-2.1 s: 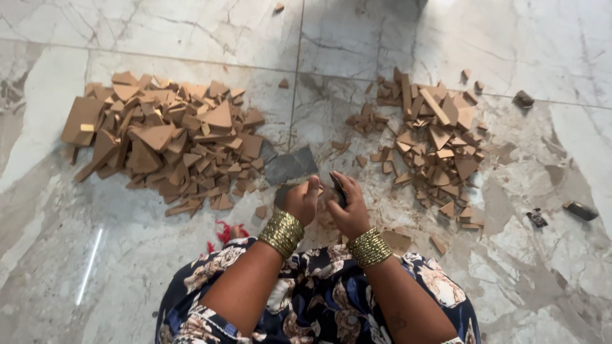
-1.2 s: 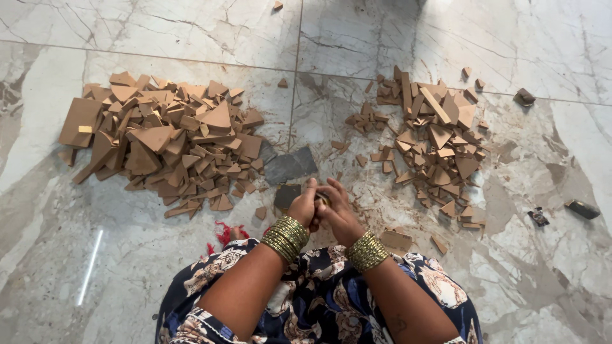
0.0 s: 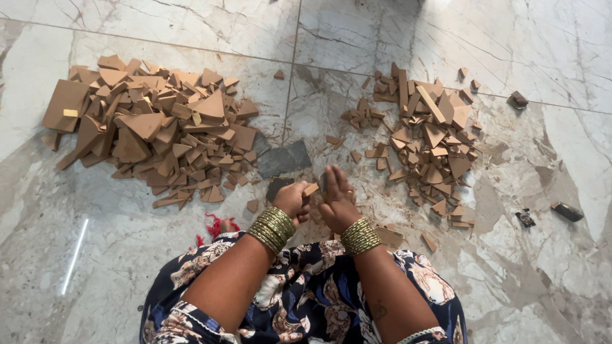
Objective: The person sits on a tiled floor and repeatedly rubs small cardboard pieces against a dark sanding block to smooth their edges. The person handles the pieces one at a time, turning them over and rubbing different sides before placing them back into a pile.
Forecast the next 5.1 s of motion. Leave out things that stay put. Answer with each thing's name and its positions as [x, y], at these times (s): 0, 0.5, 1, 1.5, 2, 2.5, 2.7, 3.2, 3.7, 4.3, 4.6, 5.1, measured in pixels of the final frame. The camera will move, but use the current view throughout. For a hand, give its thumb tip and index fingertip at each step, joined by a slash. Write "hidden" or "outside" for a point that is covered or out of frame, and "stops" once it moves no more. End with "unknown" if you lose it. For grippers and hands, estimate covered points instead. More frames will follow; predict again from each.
dark sanding block: [325, 183] [330, 181] [338, 179] [333, 179] [333, 182] [335, 183] [337, 179] [332, 178] [337, 178] [317, 189] [299, 211] [315, 192]
small triangular cardboard piece: [310, 190] [310, 188] [319, 190] [318, 189] [319, 191] [321, 194] [311, 190] [306, 193] [302, 191] [301, 185] [308, 185] hidden
left hand: [303, 180]/[308, 189] [302, 182]/[307, 189] [309, 182]/[314, 189] [310, 178]/[324, 192] [312, 184]/[316, 202] [314, 186]/[325, 194] [301, 181]/[317, 190] [301, 183]/[314, 194] [295, 182]/[306, 190] [288, 169]/[304, 192] [296, 173]/[311, 184] [300, 174]/[318, 186]
right hand: [323, 205]/[329, 167] [330, 205]/[337, 167] [330, 196]/[341, 161] [333, 195]/[334, 161] [339, 208]/[332, 167] [336, 202]/[333, 166] [335, 203]/[342, 161] [329, 196]/[336, 158] [332, 197]/[340, 156] [320, 213]/[313, 171] [304, 235]/[296, 188] [314, 211]/[311, 177]

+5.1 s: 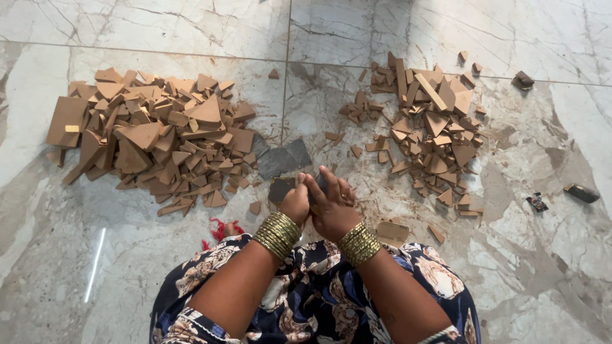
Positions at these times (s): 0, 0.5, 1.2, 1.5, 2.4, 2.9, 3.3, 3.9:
dark sanding block: [315, 191] [318, 191] [267, 174] [398, 169] [333, 192] [314, 204] [333, 189] [320, 195]
left hand: [299, 174]/[318, 184] [301, 170]/[315, 186] [218, 152]/[232, 154] [257, 148]/[265, 147] [317, 176]/[323, 165] [303, 173]/[328, 185] [295, 173]/[318, 192] [308, 180]/[313, 201]
right hand: [314, 210]/[309, 176] [314, 206]/[315, 174] [271, 182]/[259, 159] [388, 176]/[398, 155] [320, 195]/[328, 170] [315, 215]/[313, 190] [338, 201]/[337, 168] [309, 217]/[308, 180]

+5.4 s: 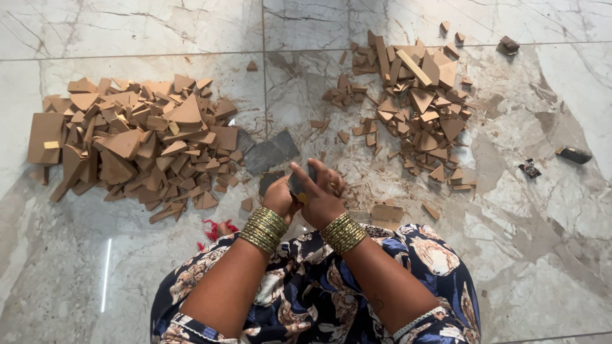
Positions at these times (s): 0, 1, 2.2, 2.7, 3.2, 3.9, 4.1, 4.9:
dark sanding block: [302, 182] [298, 184] [307, 175] [311, 176] [314, 181] [248, 168] [365, 161] [389, 138]
left hand: [294, 176]/[305, 175] [288, 177]/[300, 178] [283, 172]/[302, 181] [281, 172]/[297, 180] [287, 164]/[306, 179] [195, 146]/[182, 164] [242, 144]/[229, 144] [293, 163]/[294, 156]
right hand: [302, 199]/[292, 168] [295, 204]/[289, 170] [306, 190]/[300, 158] [312, 192]/[305, 156] [316, 196]/[310, 167] [241, 180]/[238, 148] [361, 165]/[355, 151] [366, 152]/[391, 122]

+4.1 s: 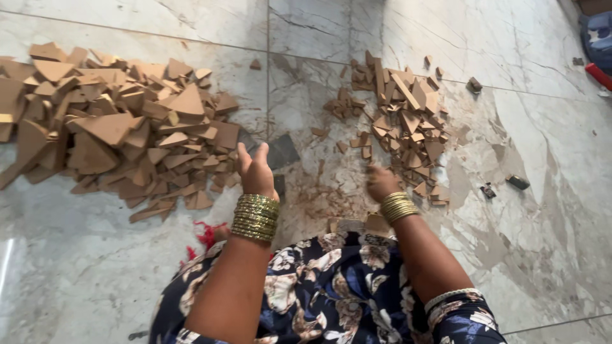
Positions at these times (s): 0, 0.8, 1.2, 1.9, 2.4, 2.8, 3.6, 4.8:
dark sanding block: [371, 173] [394, 153] [324, 209] [325, 191] stops
wedge-shaped cardboard piece: hidden [383, 152] [359, 166] [312, 194] [303, 185] [304, 188] [312, 195] [307, 195]
left hand: [262, 144]/[241, 143] [305, 168]/[303, 161] [305, 174]/[320, 169] [301, 172]/[310, 187] [292, 169]/[305, 177] [301, 167]/[308, 179] [308, 174]/[313, 182] [298, 172]/[307, 182]
right hand: [368, 176]/[362, 162] [374, 164]/[396, 139] [321, 223]/[321, 186] [330, 192]/[322, 178] [330, 208]/[325, 186] [332, 201]/[321, 184] [334, 195]/[326, 183] [333, 190]/[322, 183]

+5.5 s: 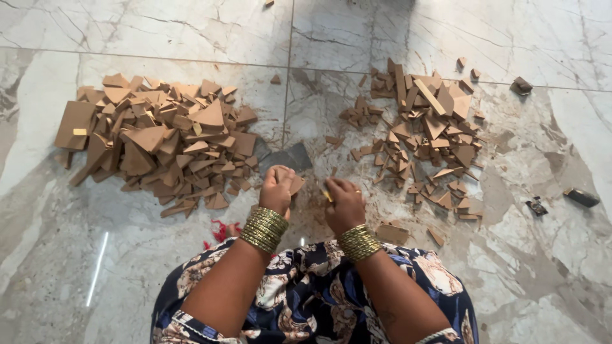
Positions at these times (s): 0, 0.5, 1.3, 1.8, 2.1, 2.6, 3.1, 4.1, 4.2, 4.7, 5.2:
dark sanding block: [327, 192] [324, 191] [302, 198] [304, 203] [312, 200] [311, 199] [313, 200] [310, 199] [297, 209] [321, 190] [310, 199]
wedge-shaped cardboard piece: [294, 182] [300, 193] [297, 201] [297, 193] [297, 188] [303, 202] [306, 202] [304, 201] [297, 189] [315, 205] [299, 186]
left hand: [289, 168]/[288, 167] [285, 176]/[295, 177] [295, 176]/[298, 187] [289, 174]/[298, 187] [285, 168]/[295, 179] [295, 175]/[304, 189] [302, 177]/[306, 192] [296, 180]/[303, 190] [285, 171]/[293, 185] [312, 182]/[314, 195] [294, 168]/[303, 180]
right hand: [330, 198]/[324, 179] [327, 201]/[329, 172] [315, 217]/[305, 184] [317, 222]/[305, 187] [319, 215]/[310, 181] [318, 212]/[307, 177] [313, 210]/[311, 180] [317, 214]/[308, 181] [304, 223]/[294, 190] [325, 206]/[322, 173] [317, 217]/[309, 181]

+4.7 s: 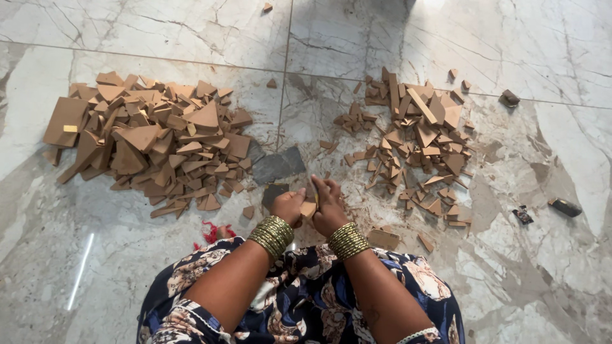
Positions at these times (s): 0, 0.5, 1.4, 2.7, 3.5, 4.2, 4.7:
dark sanding block: [314, 193] [302, 202] [315, 193] [313, 193] [293, 206] [317, 188] [313, 195]
wedge-shaped cardboard piece: [307, 208] [293, 189] [303, 202] [302, 201] [305, 201] [307, 201] [300, 197]
left hand: [305, 185]/[307, 198] [287, 170]/[296, 183] [308, 191]/[310, 192] [294, 186]/[303, 190] [283, 181]/[294, 186] [300, 187]/[307, 192] [292, 182]/[302, 186]
right hand: [318, 209]/[315, 177] [309, 221]/[302, 184] [319, 212]/[315, 174] [313, 214]/[313, 175] [304, 223]/[291, 188] [314, 206]/[315, 172] [316, 207]/[312, 175]

